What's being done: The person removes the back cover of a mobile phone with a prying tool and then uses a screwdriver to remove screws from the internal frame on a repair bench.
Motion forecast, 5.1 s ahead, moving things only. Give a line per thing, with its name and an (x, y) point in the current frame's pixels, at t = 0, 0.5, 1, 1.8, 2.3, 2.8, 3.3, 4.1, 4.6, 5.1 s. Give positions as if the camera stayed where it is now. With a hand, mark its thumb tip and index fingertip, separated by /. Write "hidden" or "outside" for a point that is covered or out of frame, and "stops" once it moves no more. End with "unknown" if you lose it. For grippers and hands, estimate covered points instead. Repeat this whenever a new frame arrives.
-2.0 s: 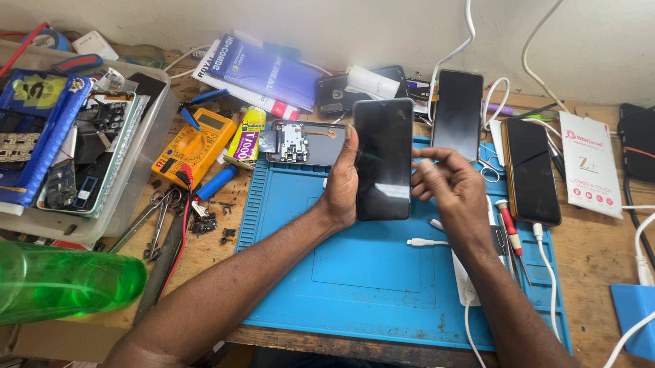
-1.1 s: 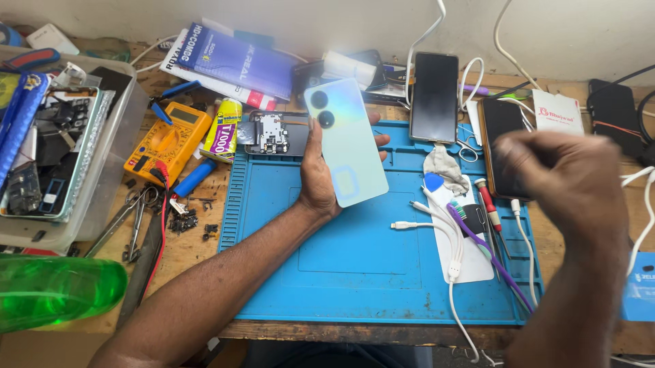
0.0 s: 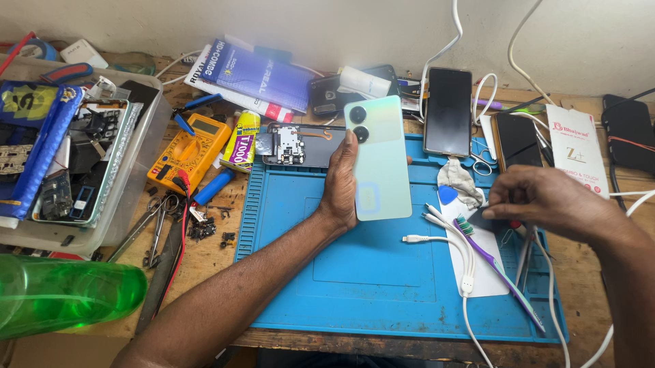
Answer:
smartphone body: (379, 158) (376, 160) (372, 158) (372, 158) (379, 162) (404, 182) (410, 188) (414, 203) (405, 197) (401, 197)
mint green phone back cover: (379, 158) (376, 160) (372, 158) (372, 158) (379, 162) (404, 182) (410, 188) (414, 203) (405, 197) (401, 197)
thin black prying card: (487, 218) (434, 164) (431, 168) (425, 176) (430, 170) (449, 148) (461, 131) (449, 133) (461, 142) (444, 156)
left hand: (349, 131)/(392, 135) (375, 140)/(379, 130) (371, 140)/(371, 127) (373, 142)/(367, 127) (379, 147)/(377, 132) (408, 167)/(406, 152) (418, 178)/(416, 159) (428, 193)/(424, 160) (400, 208)/(408, 182) (395, 206)/(398, 176)
right hand: (487, 215)/(500, 208) (428, 172)/(428, 165) (419, 177)/(434, 160) (418, 178)/(426, 179) (416, 179)/(426, 163) (443, 157)/(451, 152) (458, 145)/(470, 137) (436, 149)/(438, 140) (448, 152)/(449, 146) (435, 175)/(436, 169)

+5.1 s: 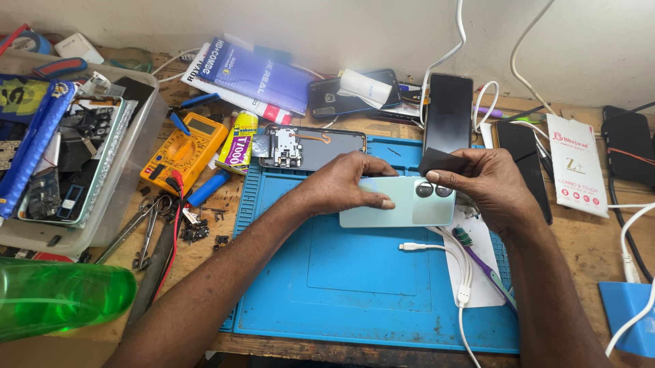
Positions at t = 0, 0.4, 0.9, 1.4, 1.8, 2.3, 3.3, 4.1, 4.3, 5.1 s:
smartphone body: (397, 202) (395, 203) (399, 204) (400, 196) (402, 177) (400, 198) (390, 211) (378, 228) (384, 218) (380, 228)
mint green phone back cover: (397, 202) (395, 203) (399, 204) (400, 196) (403, 177) (401, 198) (390, 211) (378, 228) (384, 218) (380, 228)
thin black prying card: (441, 163) (439, 166) (427, 167) (423, 161) (438, 150) (433, 156) (430, 159) (414, 166) (427, 157) (413, 165)
left hand: (391, 211)/(395, 181) (389, 214)/(391, 184) (393, 212)/(389, 186) (396, 191)/(389, 164) (380, 150)/(383, 137) (393, 162)/(388, 147) (401, 170)/(398, 152) (405, 197)/(399, 144) (404, 187)/(408, 179) (406, 212)/(413, 199)
right hand: (431, 181)/(432, 175) (429, 182)/(428, 175) (418, 184)/(419, 177) (416, 176)/(417, 170) (429, 164)/(430, 166) (420, 167)/(420, 168) (421, 166)/(420, 169) (412, 179)/(414, 181) (422, 168)/(423, 169) (412, 177)/(412, 178)

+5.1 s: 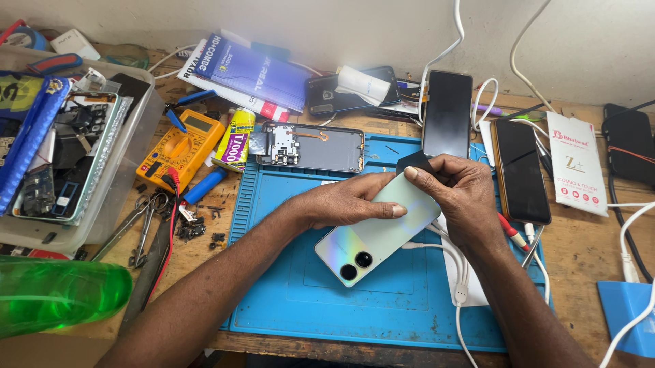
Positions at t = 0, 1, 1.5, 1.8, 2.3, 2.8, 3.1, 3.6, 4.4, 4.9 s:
smartphone body: (380, 227) (383, 204) (377, 189) (372, 189) (376, 208) (342, 184) (354, 195) (370, 214) (369, 226) (369, 226)
mint green phone back cover: (380, 227) (382, 204) (379, 220) (374, 226) (476, 147) (473, 180) stops
thin black prying card: (413, 164) (403, 168) (390, 272) (390, 272) (390, 272) (390, 272) (390, 272) (383, 268) (413, 262) (446, 255)
white multi-head charging cable: (461, 289) (461, 289) (461, 289) (461, 289) (461, 289) (454, 298) (492, 297) (491, 311) stops
purple and green toothbrush: (472, 267) (472, 267) (472, 267) (472, 267) (472, 267) (513, 330) (529, 355) (520, 314) stops
small yellow and white packet: (365, 191) (365, 191) (365, 191) (365, 191) (365, 191) (365, 191) (365, 191) (365, 191) (353, 184) (374, 145)
left hand: (406, 211)/(413, 198) (370, 194)/(380, 171) (369, 150)/(377, 178) (371, 152)/(379, 178) (361, 179)/(371, 179) (326, 149)/(337, 148) (335, 163)/(348, 166) (343, 252)/(354, 182) (328, 190)/(333, 180) (302, 152)/(301, 140)
right hand: (412, 175)/(413, 176) (402, 181)/(402, 179) (397, 228)/(395, 193) (393, 256)/(391, 205) (512, 165)/(512, 152) (429, 253)/(428, 223) (496, 250)/(480, 225) (396, 294)/(391, 262) (411, 206)/(405, 192) (405, 155)/(400, 152)

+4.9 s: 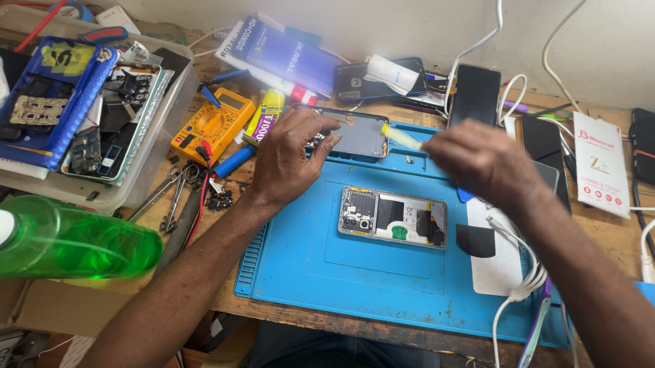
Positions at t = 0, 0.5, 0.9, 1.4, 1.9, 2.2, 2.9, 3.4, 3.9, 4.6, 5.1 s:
smartphone body: (392, 218) (392, 218) (392, 218) (392, 216) (393, 204) (394, 204) stops
red precision screwdriver: (535, 221) (535, 221) (525, 217) (505, 230) (496, 233) (542, 246) (410, 160) (394, 161) (384, 165) stops
white multi-head charging cable: (522, 291) (522, 291) (522, 291) (522, 291) (522, 291) (515, 313) (495, 324) stops
small yellow and white packet: (403, 138) (395, 112) stops
left hand: (334, 141)/(334, 128) (310, 116)/(308, 107) (331, 136)/(333, 121) (346, 247)/(362, 177) (346, 226)/(358, 169) (345, 229)/(361, 170) (351, 235)/(366, 168) (352, 235)/(368, 167) (354, 236)/(367, 168) (390, 169)/(403, 123) (402, 178)/(406, 131)
right hand: (432, 151)/(427, 147) (476, 104)/(474, 96) (543, 227)/(545, 221) (506, 244)/(517, 236) (485, 255)/(483, 237) (531, 255)/(530, 241) (406, 167)/(432, 129) (396, 174)/(413, 139) (384, 179)/(397, 143) (394, 168)/(397, 128) (386, 178)/(395, 136)

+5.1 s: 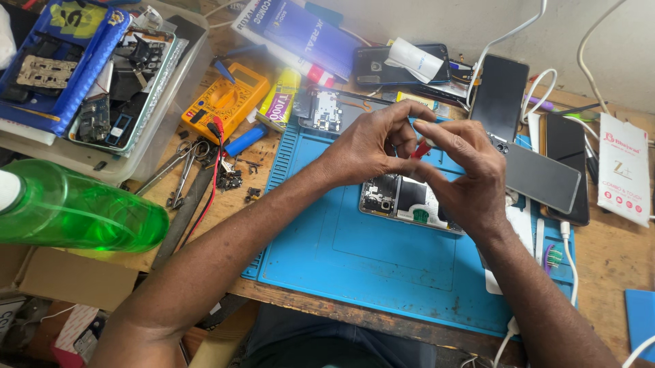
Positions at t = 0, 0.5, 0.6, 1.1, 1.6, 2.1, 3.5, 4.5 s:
red precision screwdriver: (420, 150) (424, 150) (419, 150) (422, 149) (424, 150) (452, 137) (426, 151) (414, 155)
left hand: (421, 171)/(428, 123) (416, 166)/(433, 123) (418, 170)/(424, 133) (412, 164)/(424, 133) (391, 166)/(393, 162) (394, 166)/(394, 158) (350, 224)/(367, 166) (369, 230)/(377, 170)
right hand: (405, 170)/(421, 126) (413, 165)/(424, 121) (413, 167)/(422, 122) (407, 174)/(422, 123) (416, 168)/(426, 117) (438, 149)/(472, 97) (413, 165)/(439, 120) (399, 170)/(416, 130)

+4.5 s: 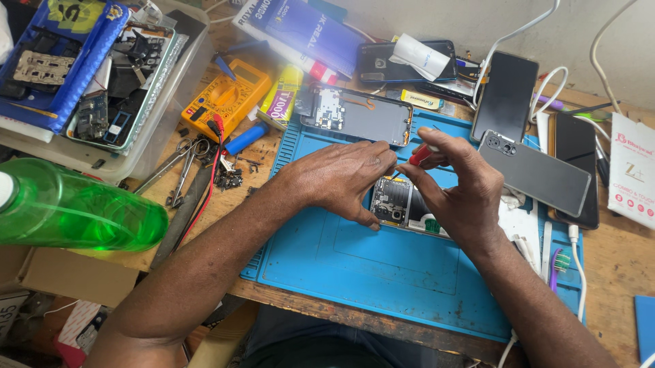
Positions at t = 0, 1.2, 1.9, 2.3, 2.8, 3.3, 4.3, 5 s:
red precision screwdriver: (420, 155) (412, 156) (413, 156) (418, 155) (418, 154) (423, 158) (450, 136) (415, 153)
left hand: (372, 231)/(381, 170) (370, 234)/(378, 173) (408, 168)/(425, 131) (410, 173)/(417, 127) (411, 172)/(420, 134) (387, 172)/(390, 167) (392, 167)/(390, 161) (367, 233)/(375, 171)
right hand: (404, 169)/(422, 130) (411, 163)/(414, 125) (421, 167)/(421, 134) (415, 163)/(418, 128) (408, 174)/(423, 131) (420, 174)/(427, 122) (436, 148)/(482, 90) (405, 170)/(424, 121)

